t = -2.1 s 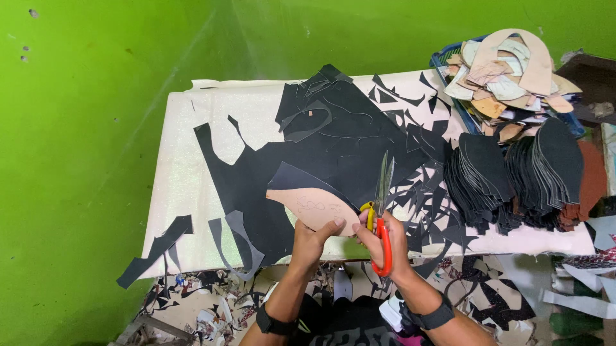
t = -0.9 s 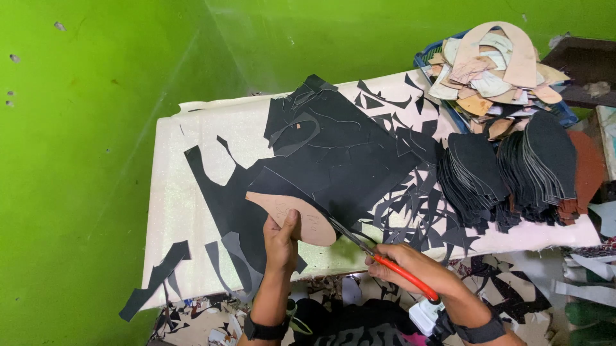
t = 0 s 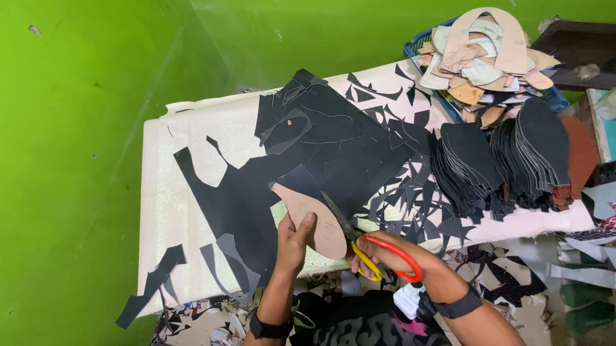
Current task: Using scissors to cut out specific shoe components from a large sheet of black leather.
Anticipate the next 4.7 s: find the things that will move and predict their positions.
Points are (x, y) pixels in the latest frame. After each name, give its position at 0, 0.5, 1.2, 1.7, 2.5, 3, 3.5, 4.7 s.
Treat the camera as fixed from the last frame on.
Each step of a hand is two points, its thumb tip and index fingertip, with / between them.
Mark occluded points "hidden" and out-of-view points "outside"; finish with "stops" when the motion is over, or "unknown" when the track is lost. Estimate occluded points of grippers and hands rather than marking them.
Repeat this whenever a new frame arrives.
tan leaf-shaped pattern template: (313, 220) (312, 220) (307, 219) (309, 220) (312, 221) (311, 224) (321, 230) (323, 239)
leaf-shaped black leather piece: (314, 210) (314, 210) (309, 210) (311, 211) (314, 213) (313, 216) (323, 222) (326, 230)
left hand: (310, 215)/(314, 207) (309, 214)/(311, 207) (306, 214)/(309, 207) (308, 214)/(311, 207) (312, 216)/(316, 211) (309, 218)/(313, 211) (322, 227)/(326, 219) (326, 235)/(329, 228)
right hand: (357, 238)/(368, 261) (344, 240)/(352, 249) (338, 242)/(355, 254) (343, 247)/(358, 258) (339, 240)/(357, 259) (342, 248)/(364, 261) (358, 248)/(363, 265) (350, 252)/(367, 264)

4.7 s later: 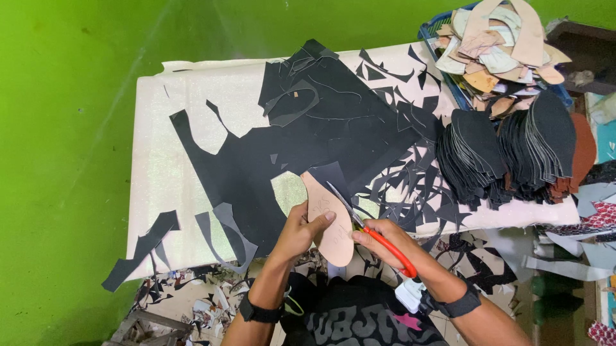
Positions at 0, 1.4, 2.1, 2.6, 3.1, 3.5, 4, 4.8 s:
scissors with red and yellow handles: (362, 226) (359, 227) (359, 225) (355, 224) (352, 224) (352, 225) (351, 222) (355, 213)
left hand: (332, 215)/(335, 209) (335, 224)/(338, 218) (335, 224)/(339, 218) (331, 216)/(330, 196) (326, 212)/(311, 179) (326, 209)/(308, 173) (325, 207)/(309, 172) (325, 197)/(314, 164)
right hand: (353, 235)/(368, 248) (352, 235)/(365, 248) (351, 230)/(368, 248) (345, 230)/(359, 246) (343, 232)/(358, 248) (343, 233)/(356, 249) (345, 230)/(358, 248) (351, 221)/(364, 243)

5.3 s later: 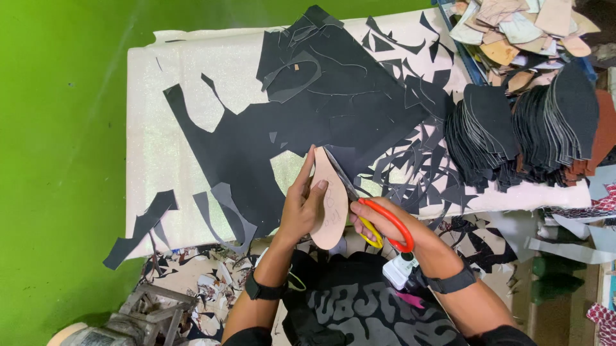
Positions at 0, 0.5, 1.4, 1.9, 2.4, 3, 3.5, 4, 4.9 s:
scissors with red and yellow handles: (357, 197) (355, 205) (351, 205) (351, 208) (349, 211) (355, 210) (345, 202) (312, 179) (297, 176)
tan leaf-shaped pattern template: (329, 199) (335, 199) (347, 211) (347, 215) (344, 219) (352, 230) (337, 229) (282, 197) (206, 170)
left hand: (325, 182)/(312, 148) (321, 184)/(308, 152) (323, 196)/(311, 164) (325, 198)/(311, 168) (323, 200)/(310, 170) (333, 207)/(321, 175) (327, 203)/(313, 173) (293, 183)/(285, 153) (235, 167)/(244, 162)
right hand: (353, 203)/(356, 225) (360, 210)/(354, 235) (342, 215)/(346, 236) (342, 216)/(356, 231) (338, 219)/(354, 236) (345, 211)/(348, 235) (336, 205)/(345, 227) (303, 179)/(306, 202) (298, 184)/(308, 167)

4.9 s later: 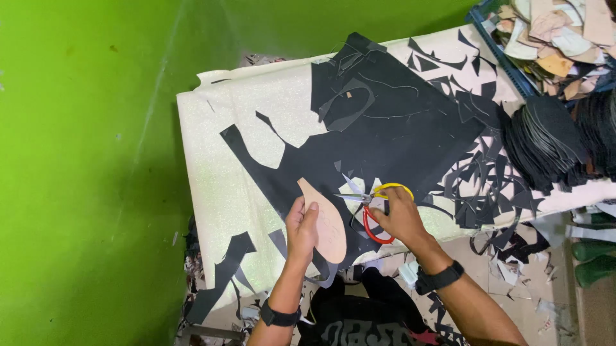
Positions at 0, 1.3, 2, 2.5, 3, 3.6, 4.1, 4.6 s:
scissors with red and yellow handles: (371, 201) (385, 203) stops
tan leaf-shaped pattern template: (324, 223) (477, 184) (459, 192) stops
leaf-shaped black leather piece: hidden (412, 205) (481, 172) (505, 154) (511, 126) (554, 123) stops
left hand: (314, 204)/(319, 196) (401, 179)/(407, 174) (478, 147)/(481, 136) (523, 180)/(522, 176) (533, 148)/(525, 156) (479, 164)/(481, 165) (396, 188)/(399, 185) (337, 215)/(333, 213)
right hand: (372, 210)/(379, 190) (488, 210)/(504, 180) (502, 198)/(496, 197) (525, 178)/(523, 171) (552, 162)/(538, 168) (522, 190)/(521, 183) (519, 156)/(523, 143) (423, 203)/(424, 196)

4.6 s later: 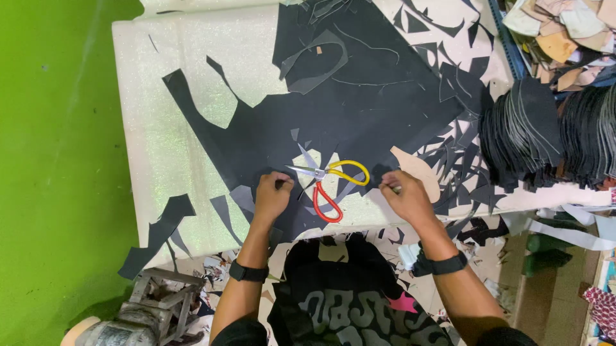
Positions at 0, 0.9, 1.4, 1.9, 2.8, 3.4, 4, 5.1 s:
scissors with red and yellow handles: (325, 177) (320, 175) (346, 180) (379, 173) (370, 167) (345, 168) (343, 176) (351, 182)
U-shaped black leather scrap: hidden hidden (320, 203) (229, 151) (185, 147) stops
curved dark gray leather scrap: (241, 213) (241, 213) (241, 213) (241, 213) (219, 220) (153, 124) hidden hidden
left hand: (290, 182)/(287, 178) (289, 183)/(284, 177) (313, 195)/(307, 189) (203, 170)/(203, 179) (214, 197)/(215, 203) (172, 190)/(183, 190) (210, 186)/(218, 188) (260, 184)/(242, 152)
right hand: (382, 186)/(385, 178) (335, 199)/(349, 172) (357, 199)/(369, 180) (381, 189)/(388, 186) (378, 186)/(383, 187) (356, 191)/(361, 190) (351, 201)/(358, 196) (351, 202)/(352, 203)

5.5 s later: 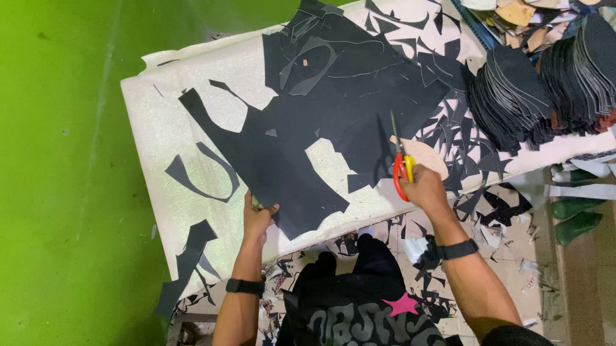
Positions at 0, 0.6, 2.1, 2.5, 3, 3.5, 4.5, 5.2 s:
scissors with red and yellow handles: (399, 156) (436, 134) (438, 134) (438, 134) (438, 134) (438, 134) (438, 134) (437, 126)
tan leaf-shaped pattern template: (424, 157) (424, 157) (303, 205) (302, 203) (300, 202) (301, 202) (303, 208) (307, 197)
left hand: (276, 206)/(258, 188) (277, 212)/(249, 191) (286, 221)/(272, 204) (283, 231)/(265, 202) (277, 222)/(268, 204) (274, 216)/(270, 206) (293, 211)/(283, 209) (293, 207)/(275, 207)
right hand: (402, 180)/(410, 176) (443, 151)/(452, 140) (330, 207)/(327, 187) (328, 205)/(323, 181) (326, 210)/(327, 187) (326, 212)/(326, 189) (332, 206)/(319, 198) (432, 144)/(436, 131)

